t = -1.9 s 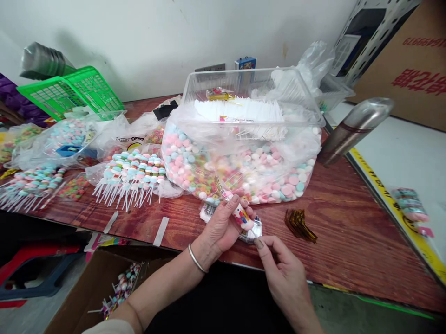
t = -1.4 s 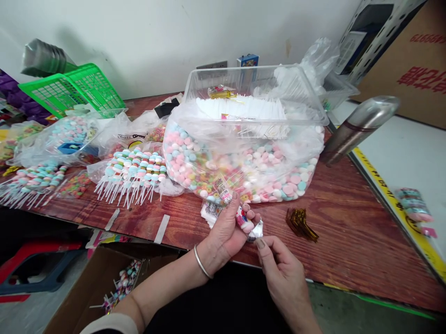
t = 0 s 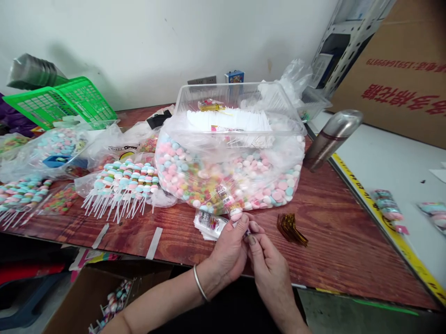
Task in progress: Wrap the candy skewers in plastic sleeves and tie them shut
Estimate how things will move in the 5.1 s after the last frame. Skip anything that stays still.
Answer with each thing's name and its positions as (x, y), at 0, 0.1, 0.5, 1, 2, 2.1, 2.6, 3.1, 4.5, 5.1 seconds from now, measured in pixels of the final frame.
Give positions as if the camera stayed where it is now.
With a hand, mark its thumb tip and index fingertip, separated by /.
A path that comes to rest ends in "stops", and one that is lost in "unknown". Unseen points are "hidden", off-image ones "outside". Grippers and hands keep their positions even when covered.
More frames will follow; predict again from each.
pink marshmallow candy skewer: (235, 212) (235, 212) (242, 214) (248, 215) (243, 204) (243, 202) (245, 203) (245, 204) (267, 208) (257, 206)
clear printed plastic sleeve: (231, 207) (231, 206) (238, 208) (246, 210) (243, 201) (244, 200) (247, 201) (246, 202) (270, 205) (259, 203)
gold twist tie: hidden hidden hidden hidden hidden (307, 234) (306, 236) (334, 228) (254, 220) (251, 220)
left hand: (249, 216)/(255, 222) (250, 217)/(260, 225) (256, 222)/(265, 218) (258, 225)/(259, 222) (245, 214)/(244, 218) (245, 213)/(244, 217) (246, 214)/(245, 217) (242, 213)/(248, 215) (254, 223)/(261, 224) (254, 221)/(261, 230)
right hand: (249, 237)/(241, 231) (250, 234)/(243, 230) (257, 237)/(252, 227) (257, 238)/(252, 237) (312, 233)/(308, 236) (316, 234)/(311, 236) (318, 235)/(316, 231) (331, 233)/(328, 233) (259, 224)/(256, 228) (256, 226)/(251, 221)

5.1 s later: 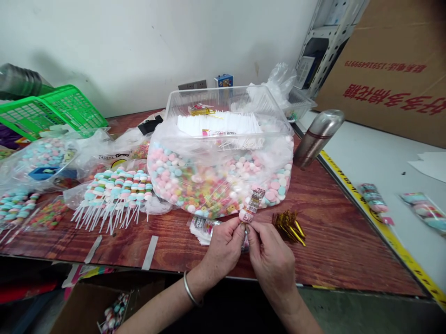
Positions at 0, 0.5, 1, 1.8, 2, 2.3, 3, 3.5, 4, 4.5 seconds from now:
pink marshmallow candy skewer: (250, 209) (263, 230) (241, 300) hidden hidden hidden hidden hidden hidden hidden
clear printed plastic sleeve: (252, 205) (263, 229) (241, 300) hidden hidden hidden hidden hidden hidden hidden
clear printed plastic sleeve: hidden hidden hidden (212, 232) (218, 232) (213, 231) (203, 221) (210, 226) (201, 223) (170, 226)
left hand: (248, 224)/(256, 233) (221, 220)/(264, 242) (235, 293)/(247, 297) (213, 240)/(200, 217) (208, 223)/(213, 217) (202, 220)/(203, 221) (204, 223)/(206, 216) (206, 217)/(204, 219) (195, 211)/(197, 213) (167, 216)/(169, 223)
right hand: (250, 229)/(245, 224) (269, 238)/(266, 235) (243, 258)/(238, 254) (224, 235)/(222, 235) (225, 235)/(221, 232) (224, 234)/(223, 235) (215, 224)/(218, 225) (218, 228)/(225, 246) (215, 237)/(214, 226) (191, 227)/(187, 222)

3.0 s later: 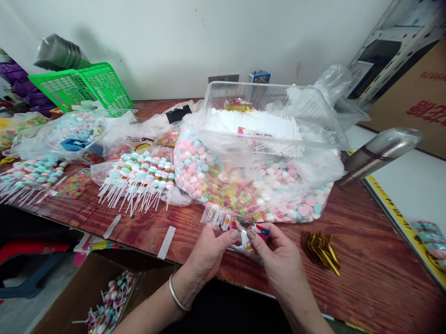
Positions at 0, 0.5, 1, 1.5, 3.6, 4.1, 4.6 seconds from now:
clear printed plastic sleeve: (233, 225) (240, 231) (232, 227) (197, 223) (222, 223) (227, 219) (231, 222)
left hand: (239, 228)/(237, 221) (238, 221)/(232, 222) (225, 213)/(223, 214) (196, 212)/(195, 218) (225, 207)/(222, 207) (235, 203)/(230, 206) (236, 202)/(233, 207)
right hand: (248, 231)/(247, 232) (251, 236)/(255, 256) (252, 247)/(250, 234) (222, 229)/(216, 222) unknown

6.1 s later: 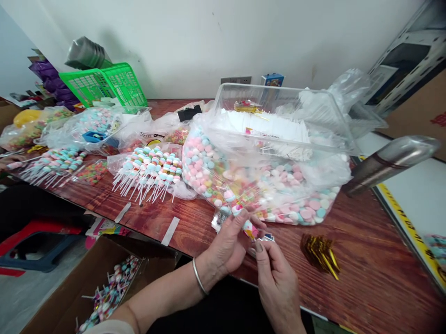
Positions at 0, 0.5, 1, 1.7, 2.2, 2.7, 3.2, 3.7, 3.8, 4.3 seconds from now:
clear printed plastic sleeve: (240, 217) (226, 217) (239, 220) (250, 215) (260, 227) (276, 225) (293, 227) (319, 246) (318, 244) (296, 216)
blue and pink marshmallow candy skewer: (240, 216) (230, 223) (239, 218) (250, 215) (260, 227) (276, 225) (293, 227) (317, 246) (316, 244) (295, 217)
gold twist tie: hidden hidden hidden hidden hidden hidden (357, 254) (294, 247) (292, 247) (284, 232)
left hand: (245, 208)/(251, 211) (226, 194)/(228, 197) (248, 206)/(249, 212) (262, 228)/(275, 229) (277, 257)/(283, 257) (282, 239)/(286, 242) (272, 231)/(284, 234) (281, 243)/(293, 240) (280, 240)/(292, 239) (288, 232)/(287, 234)
right hand: (256, 245)/(250, 246) (250, 256)/(244, 270) (250, 247)/(250, 260) (260, 240)/(251, 240) (277, 254)/(268, 266) (344, 248)/(340, 244) (371, 257)/(363, 255) (300, 266)/(296, 257) (297, 263)/(294, 255) (291, 238)/(286, 236)

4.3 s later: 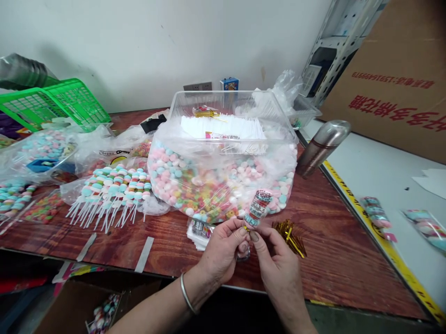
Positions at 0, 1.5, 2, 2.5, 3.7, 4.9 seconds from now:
clear printed plastic sleeve: (256, 210) (255, 246) (247, 307) hidden hidden hidden
blue and pink marshmallow candy skewer: (256, 212) (255, 246) (249, 308) hidden hidden hidden
clear printed plastic sleeve: hidden hidden hidden (202, 233) (183, 223) (173, 227)
left hand: (250, 228)/(251, 230) (254, 254)/(262, 257) (226, 293)/(259, 296) (89, 312)/(89, 302) (174, 224)/(182, 228) (169, 221)/(172, 225)
right hand: (254, 233)/(252, 231) (256, 266)/(253, 264) unknown

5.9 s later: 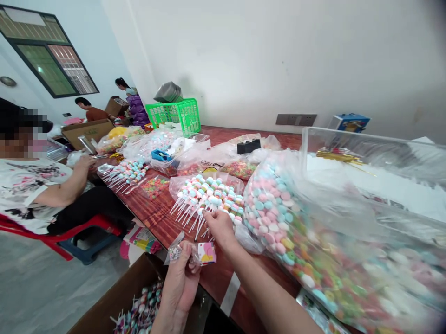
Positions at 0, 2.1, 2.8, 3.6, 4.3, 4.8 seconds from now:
clear printed plastic sleeve: (193, 252) outside outside (333, 324) outside outside
left hand: (190, 243)/(187, 250) (355, 311)/(344, 315) (371, 328)/(350, 322) (357, 311)/(347, 309) outside (373, 328)/outside
right hand: (205, 212)/(205, 212) outside outside outside outside outside

